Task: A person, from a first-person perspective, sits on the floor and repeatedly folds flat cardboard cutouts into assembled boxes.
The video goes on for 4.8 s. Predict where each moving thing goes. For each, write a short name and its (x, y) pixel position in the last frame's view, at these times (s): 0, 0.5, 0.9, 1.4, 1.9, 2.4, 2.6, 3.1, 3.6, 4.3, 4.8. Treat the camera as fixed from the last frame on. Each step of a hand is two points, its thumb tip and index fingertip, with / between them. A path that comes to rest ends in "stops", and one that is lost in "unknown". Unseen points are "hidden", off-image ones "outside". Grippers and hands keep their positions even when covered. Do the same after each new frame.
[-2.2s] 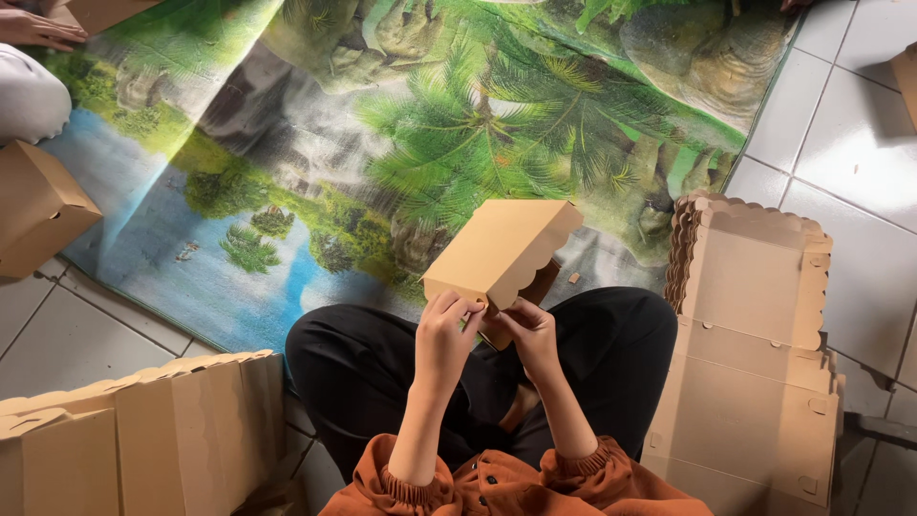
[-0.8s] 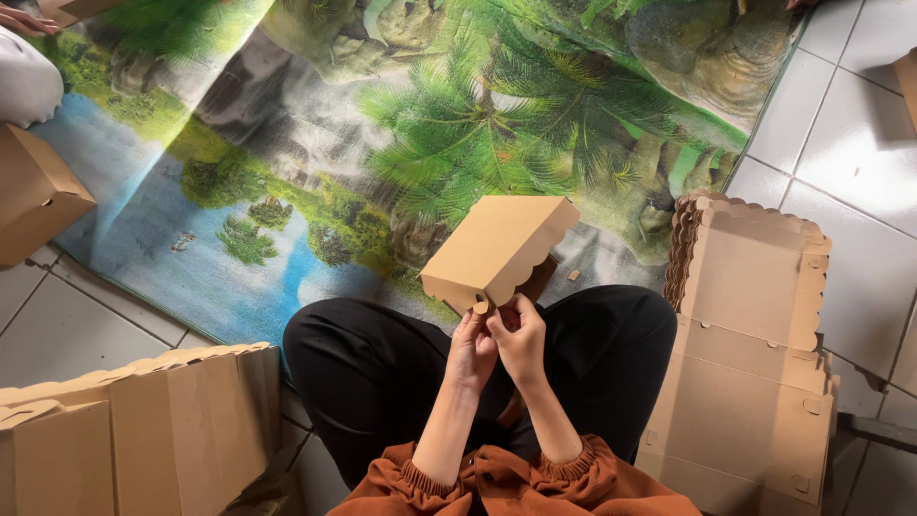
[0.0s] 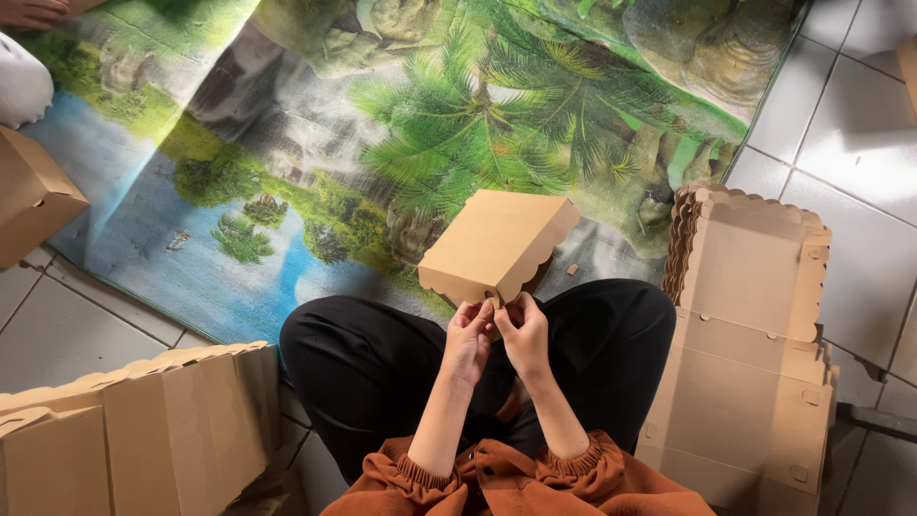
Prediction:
brown cardboard clamshell box with scalloped edges: (497, 249) (495, 248) (516, 237) (467, 232) (460, 228) (443, 232) stops
left hand: (492, 301)/(488, 294) (489, 295)/(490, 291) (479, 281)/(482, 266) (404, 253)/(401, 242) (474, 287)/(462, 273) (460, 267)/(448, 266) (460, 269)/(453, 271) (462, 277)/(456, 279) (458, 281)/(454, 285) (462, 282)/(456, 286) (466, 281)/(462, 280)
right hand: (497, 308)/(499, 310) (510, 303)/(509, 302) (557, 292)/(586, 277) (549, 273)/(549, 264) (521, 251)/(519, 254) (489, 257)/(487, 272) (495, 261)/(496, 266) (477, 279)/(479, 262) (479, 270)/(479, 268) (473, 274)/(473, 270) (475, 271)/(470, 269)

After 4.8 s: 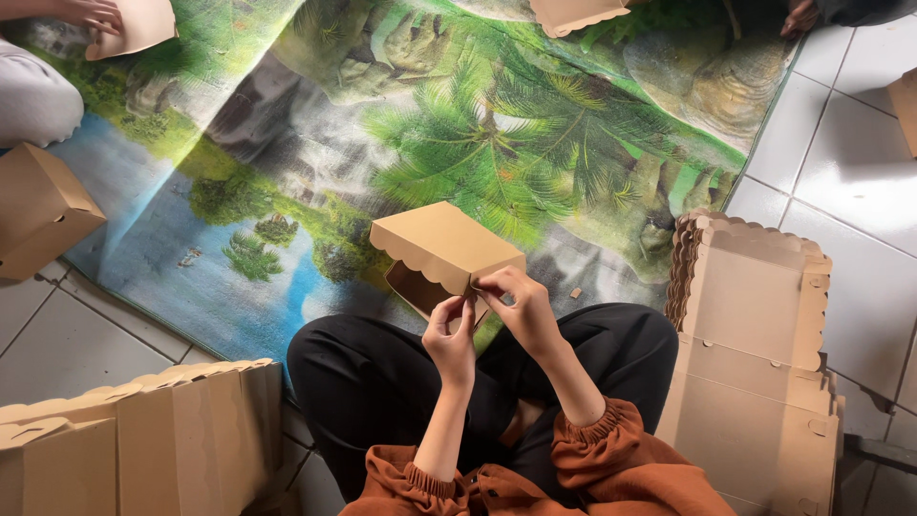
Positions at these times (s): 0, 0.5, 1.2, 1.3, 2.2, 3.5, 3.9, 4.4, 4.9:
brown cardboard clamshell box with scalloped edges: (446, 258) (449, 258) (453, 256) (453, 254) (462, 254) (474, 256) (473, 249) (470, 250) (488, 234)
left hand: (471, 300)/(466, 299) (484, 299)/(478, 298) (486, 305)/(482, 309) (484, 303)/(478, 307) (490, 312)/(495, 314) (424, 270)/(413, 270) (432, 274)/(424, 281) (436, 282)/(426, 284) (463, 277)/(451, 282)
right hand: (479, 290)/(475, 288) (487, 304)/(484, 299) (495, 298)/(490, 297) (491, 298)/(487, 300) (482, 317)/(511, 293) (504, 298)/(527, 288) (520, 279)/(533, 269) (517, 284)/(529, 271) (544, 265)/(559, 274)

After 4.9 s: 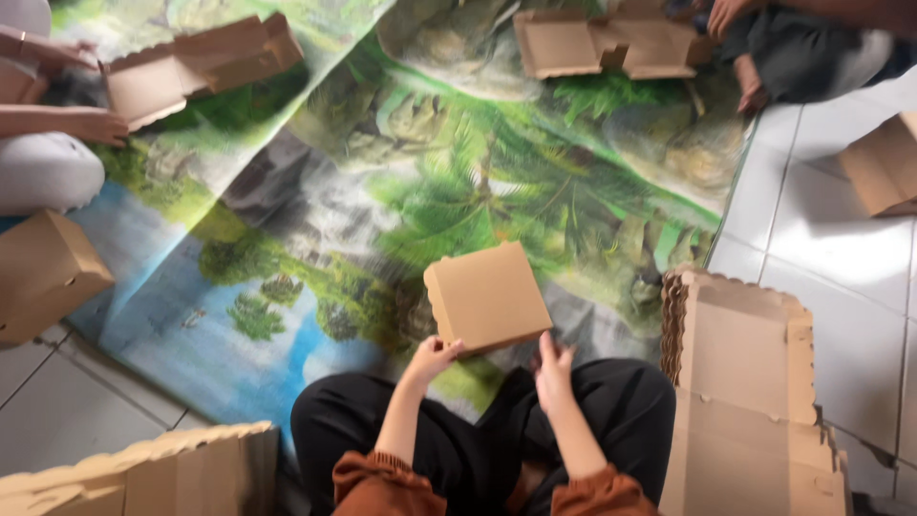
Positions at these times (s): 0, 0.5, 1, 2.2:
left hand: (464, 340)/(451, 345) (480, 354)/(467, 366) (478, 356)/(463, 356) (467, 348)/(445, 350)
right hand: (542, 327)/(556, 335) (483, 355)/(491, 363) (480, 353)/(494, 358) (499, 341)/(499, 351)

